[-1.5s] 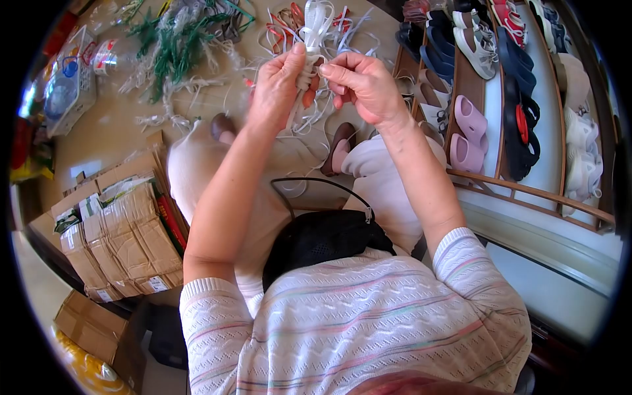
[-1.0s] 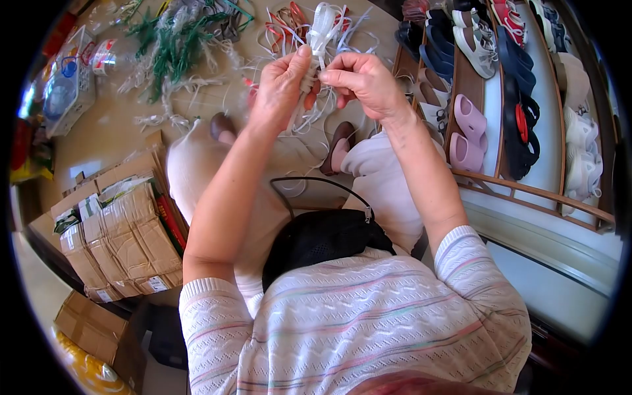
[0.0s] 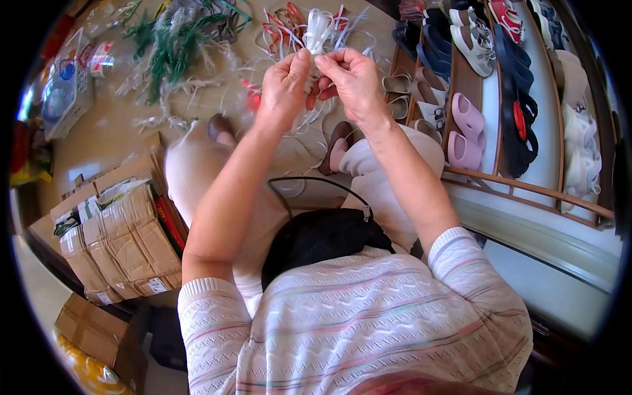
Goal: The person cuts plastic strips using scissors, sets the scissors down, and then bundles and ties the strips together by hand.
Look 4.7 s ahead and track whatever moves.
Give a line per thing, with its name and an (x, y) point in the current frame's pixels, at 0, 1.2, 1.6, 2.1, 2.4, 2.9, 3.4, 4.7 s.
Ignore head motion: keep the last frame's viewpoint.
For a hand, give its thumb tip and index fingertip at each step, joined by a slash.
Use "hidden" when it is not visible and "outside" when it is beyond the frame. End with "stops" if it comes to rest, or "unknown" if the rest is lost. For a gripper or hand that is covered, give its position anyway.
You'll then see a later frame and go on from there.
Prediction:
tied bundle of white plastic strips: (314, 51) (256, 56) hidden hidden hidden hidden hidden hidden
long white plastic strip: hidden hidden hidden (295, 119) (296, 96) (304, 73) (334, 80) (347, 56)
left hand: (307, 50)/(319, 72) (280, 68)/(272, 52) (216, 52)/(215, 42) (250, 51)/(249, 45) (258, 52)/(261, 48) (307, 49)/(314, 54) (314, 79)/(312, 84) (346, 72)/(349, 88)
right hand: (319, 58)/(321, 64) (263, 70)/(258, 71) (238, 63)/(240, 68) (302, 112)/(302, 117) (300, 88)/(298, 90) (303, 113)/(301, 106) (361, 83)/(359, 74) (376, 5)/(357, 4)

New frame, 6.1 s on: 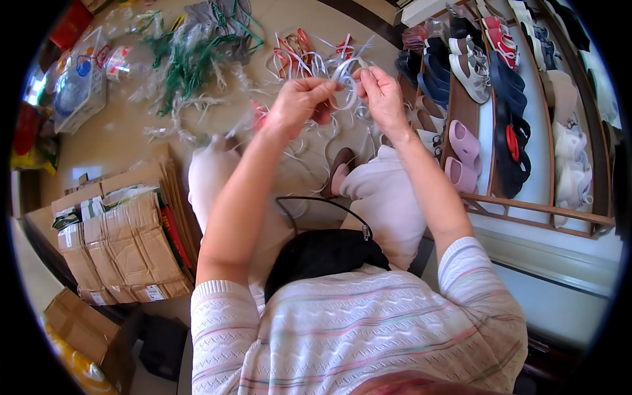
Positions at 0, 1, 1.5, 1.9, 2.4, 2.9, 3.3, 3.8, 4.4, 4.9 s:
long white plastic strip: (348, 71) (377, 98) (362, 77) (339, 77) (344, 90) (370, 89) (357, 84) (348, 83) (357, 87) (349, 92)
left hand: (334, 84)/(341, 92) (326, 77)/(330, 67) (326, 78)/(330, 68) (336, 83)/(335, 86) (339, 75)/(339, 75) (373, 118)/(369, 96) (346, 88)/(350, 98) (339, 77)/(337, 71) (344, 94)/(344, 101) (355, 105)/(345, 108)
right hand: (362, 70)/(354, 81) (403, 54)/(394, 51) (368, 61)/(353, 65) (342, 74)/(332, 79) (350, 77)/(335, 92) (417, 36)/(398, 47) (406, 42)/(388, 50) (393, 51)/(377, 60) (404, 41)/(385, 58) (385, 38)/(370, 59)

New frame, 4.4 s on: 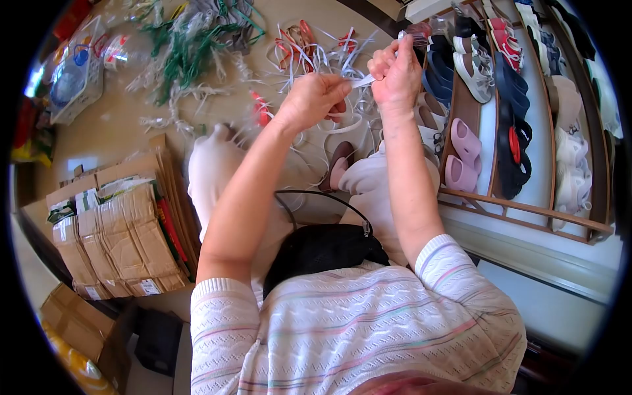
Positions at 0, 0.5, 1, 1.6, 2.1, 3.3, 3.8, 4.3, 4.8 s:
long white plastic strip: (365, 81) (357, 86) (358, 65) (325, 60) (313, 68) (342, 107) (381, 87) (359, 71) (309, 97)
left hand: (351, 87)/(350, 94) (362, 99)/(350, 102) (325, 54)/(323, 73) (293, 44)/(298, 56) (280, 38)/(282, 52) (349, 94)/(340, 80) (377, 120)/(377, 120) (338, 73)/(342, 81) (283, 63)/(296, 63)
right hand: (416, 37)/(395, 53) (397, 33)/(381, 53) (399, 49)/(376, 55) (379, 62)/(348, 60) (364, 111)/(364, 121) (332, 111)/(330, 125) (416, 40)/(415, 47) (392, 48)/(380, 48) (328, 82)/(309, 80)

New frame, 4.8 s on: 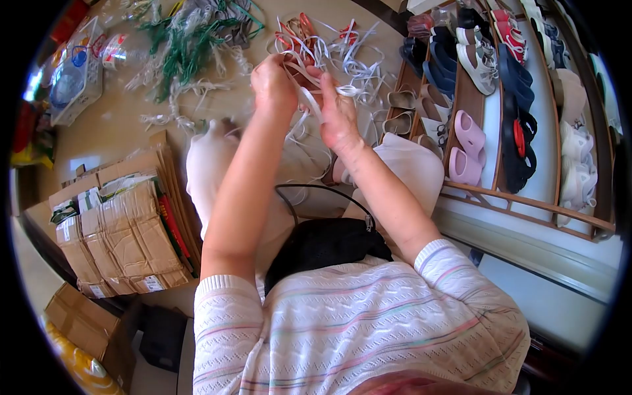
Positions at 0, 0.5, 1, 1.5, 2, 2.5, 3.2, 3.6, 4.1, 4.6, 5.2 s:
long white plastic strip: (308, 89) (297, 97) (280, 61) (300, 94) (336, 83) (377, 82) (349, 116) (341, 104) (321, 97) (314, 93) (370, 91)
left hand: (281, 55)/(294, 55) (263, 56)/(272, 57) (263, 41)/(275, 42) (297, 57)/(306, 59) (344, 63)/(327, 45) (360, 114)/(358, 113) (334, 100)/(331, 95) (331, 84)/(336, 74) (311, 75)/(317, 66) (303, 70)/(311, 62) (377, 111)/(373, 111)
right hand: (327, 73)/(308, 72) (300, 105)/(291, 86) (338, 151)/(334, 159) (305, 104)/(290, 95) (337, 72)/(337, 85) (391, 38)/(384, 47) (340, 131)/(346, 143) (327, 117)/(329, 124) (315, 113)/(313, 119) (309, 108)/(306, 119) (390, 52)/(384, 62)

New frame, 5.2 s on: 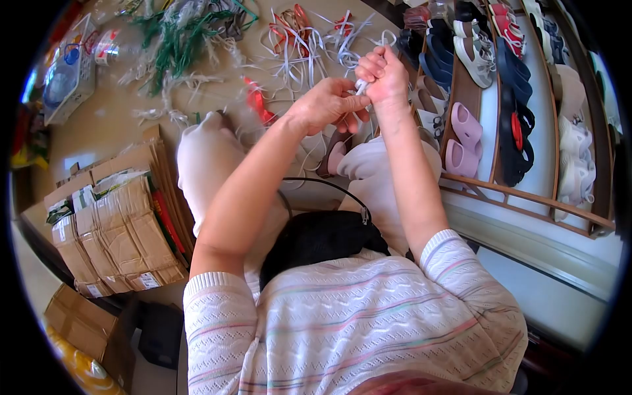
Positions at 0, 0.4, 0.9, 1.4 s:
long white plastic strip: (365, 81) (362, 82) (346, 97) (345, 81)
left hand: (373, 101)/(368, 102) (335, 105)/(331, 97) (318, 64)/(331, 64) (332, 70)/(355, 74)
right hand: (386, 42)/(380, 51) (359, 81)/(353, 96) (341, 108)/(340, 126) (342, 89)/(338, 108)

